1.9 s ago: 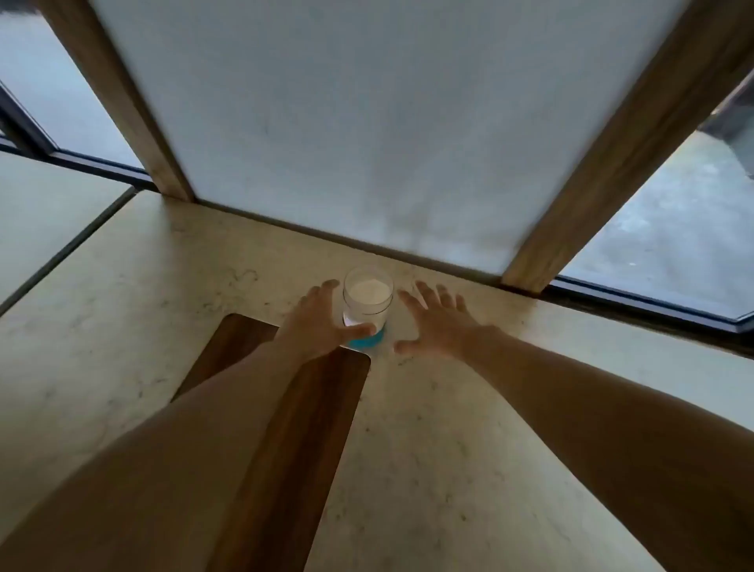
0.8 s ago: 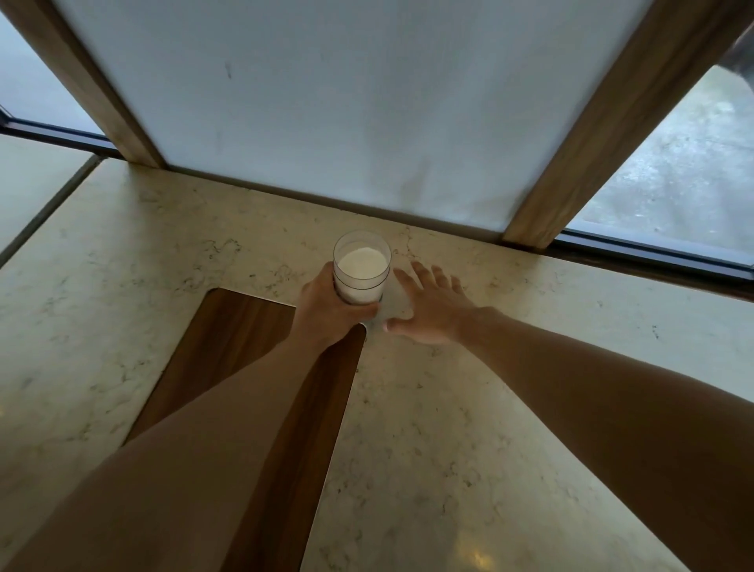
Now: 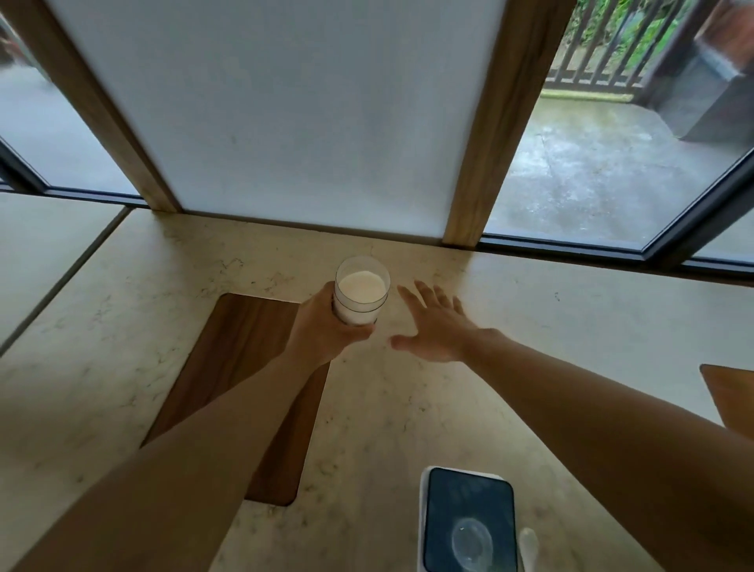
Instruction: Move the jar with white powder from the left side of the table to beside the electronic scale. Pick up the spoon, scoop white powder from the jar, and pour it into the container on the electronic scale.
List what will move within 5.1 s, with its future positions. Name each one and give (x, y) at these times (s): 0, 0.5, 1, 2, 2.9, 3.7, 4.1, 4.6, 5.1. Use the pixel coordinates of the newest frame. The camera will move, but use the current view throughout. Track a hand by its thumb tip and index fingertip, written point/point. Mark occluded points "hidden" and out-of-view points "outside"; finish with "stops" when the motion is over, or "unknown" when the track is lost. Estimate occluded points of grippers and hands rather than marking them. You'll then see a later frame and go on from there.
clear jar of white powder with teal base: (359, 295) (399, 359) (424, 443) (416, 511) (416, 510) (424, 497) (428, 504) stops
white plastic spoon: (529, 559) (529, 559) (529, 559) (529, 559) (556, 534) (479, 521) (472, 502) (467, 504) (465, 502)
left hand: (377, 326)/(349, 283) (416, 404)/(386, 345) (439, 494)/(414, 418) (430, 569)/(407, 490) (430, 566)/(409, 482) (430, 553)/(416, 479) (437, 557)/(418, 473) (435, 562)/(414, 473) (433, 555)/(414, 469)
right hand: (388, 340)/(401, 281) (427, 401)/(445, 331) (467, 477)/(487, 411) outside outside (529, 571)/outside (512, 547)/(520, 557) (507, 535)/(510, 564) (505, 545)/(506, 569)

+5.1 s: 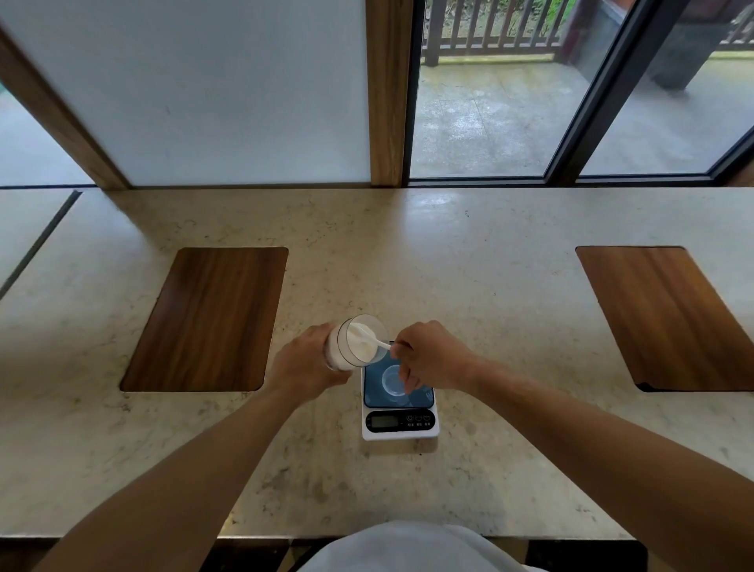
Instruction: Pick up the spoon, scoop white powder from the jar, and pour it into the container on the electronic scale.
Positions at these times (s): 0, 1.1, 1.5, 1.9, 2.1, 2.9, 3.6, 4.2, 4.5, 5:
clear jar of white powder with teal base: (352, 344) (358, 353) (358, 351) (353, 353) (347, 354) (336, 363) (342, 366) stops
white plastic spoon: (384, 344) (387, 366) (393, 363) (396, 364) (402, 362) (430, 383) stops
left hand: (358, 374)/(341, 324) (360, 386)/(345, 334) (359, 383)/(345, 332) (359, 384)/(342, 336) (353, 386)/(337, 339) (341, 395)/(326, 348) (342, 397)/(328, 353) (345, 398)/(331, 353) (348, 398)/(332, 352) (351, 400)/(334, 353)
right hand: (399, 345)/(404, 363) (399, 368)/(400, 387) (407, 367)/(403, 384) (408, 367)/(404, 383) (417, 366)/(412, 382) (447, 390)/(442, 405) (439, 395)/(436, 413) (438, 393)/(437, 412) (437, 395)/(436, 412) (441, 395)/(439, 404)

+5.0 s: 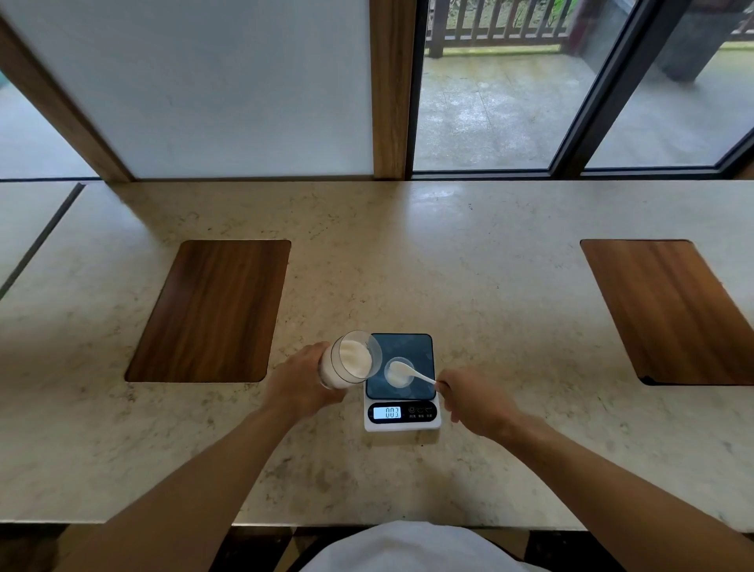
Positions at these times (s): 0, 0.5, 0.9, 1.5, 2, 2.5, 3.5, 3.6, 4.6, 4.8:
white plastic spoon: (428, 379) (429, 379) (432, 367) (391, 354) (390, 355) (394, 363) (397, 361) (400, 360) (402, 357) (405, 356)
right hand: (443, 387)/(441, 396) (446, 391)/(442, 387) (447, 377)/(449, 383) (411, 381)/(409, 366) (403, 377)/(402, 362) (409, 358)/(408, 371) (412, 362)/(409, 371) (414, 363)/(411, 373) (411, 353)/(410, 366) (414, 352)/(413, 367)

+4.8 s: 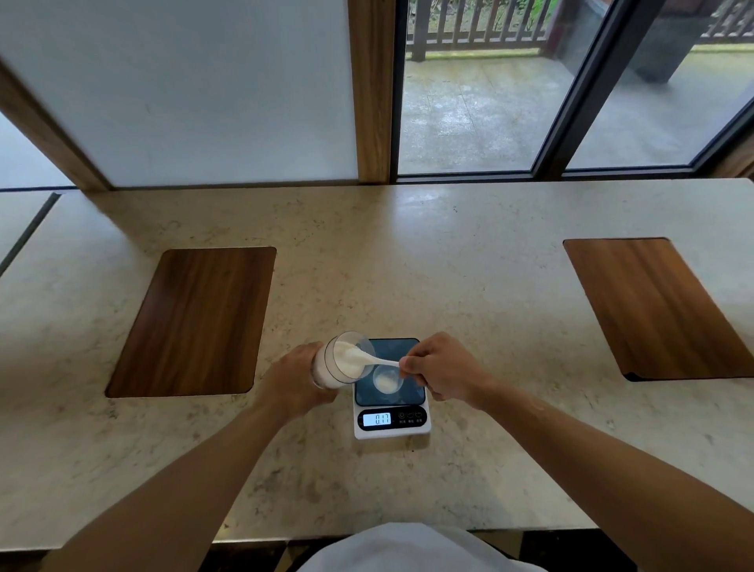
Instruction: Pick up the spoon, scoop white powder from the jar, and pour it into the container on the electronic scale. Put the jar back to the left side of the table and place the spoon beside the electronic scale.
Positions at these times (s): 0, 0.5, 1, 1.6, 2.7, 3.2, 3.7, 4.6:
clear jar of white powder with teal base: (342, 361) (324, 372) (328, 369) (328, 371) (334, 370) (330, 364) (323, 348) (291, 271)
white plastic spoon: (392, 362) (417, 371) (420, 380) (416, 377) (413, 378) (418, 369) (395, 345) (331, 267)
left hand: (345, 392)/(330, 349) (326, 399)/(313, 358) (332, 399)/(318, 353) (331, 401)/(315, 355) (338, 401)/(324, 358) (338, 395)/(319, 358) (339, 377)/(318, 343) (310, 285)/(287, 271)
right hand: (402, 358)/(400, 374) (434, 374)/(431, 390) (437, 383)/(432, 396) (429, 375)/(425, 392) (426, 382)/(429, 392) (429, 371)/(428, 391) (408, 351)/(399, 365) (338, 277)/(330, 278)

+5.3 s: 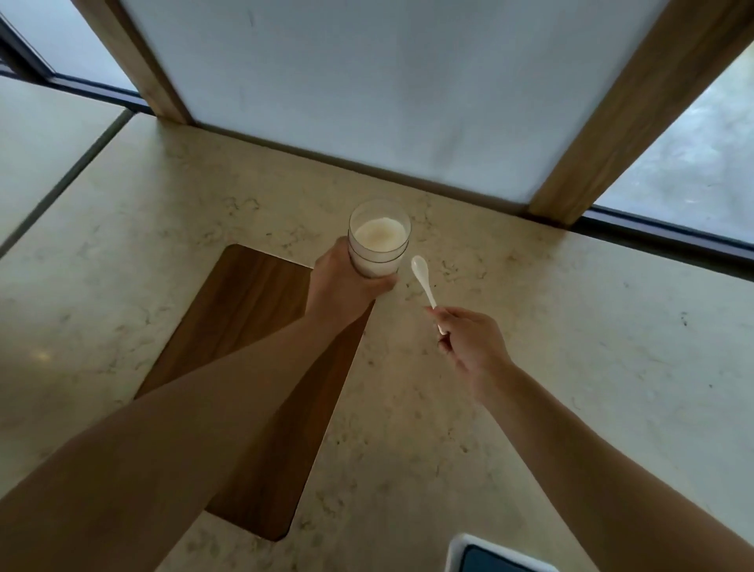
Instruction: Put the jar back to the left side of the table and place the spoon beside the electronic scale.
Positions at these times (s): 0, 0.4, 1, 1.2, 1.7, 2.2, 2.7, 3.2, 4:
clear jar of white powder with teal base: (378, 244) (368, 231) stops
white plastic spoon: (430, 296) (422, 282) (421, 294) (432, 302) (483, 363) (566, 522) outside outside outside
left hand: (399, 276)/(361, 240) (393, 260)/(357, 228) (394, 261)/(346, 213) (395, 269)/(332, 217) (412, 356)/(347, 282) (456, 525)/(397, 406) outside/(426, 522) outside/(408, 568) outside
right hand: (431, 312)/(424, 314) (425, 297)/(417, 296) (430, 309)/(424, 311) (437, 319)/(429, 325) (487, 394)/(477, 406) (566, 541)/(556, 541) outside outside outside

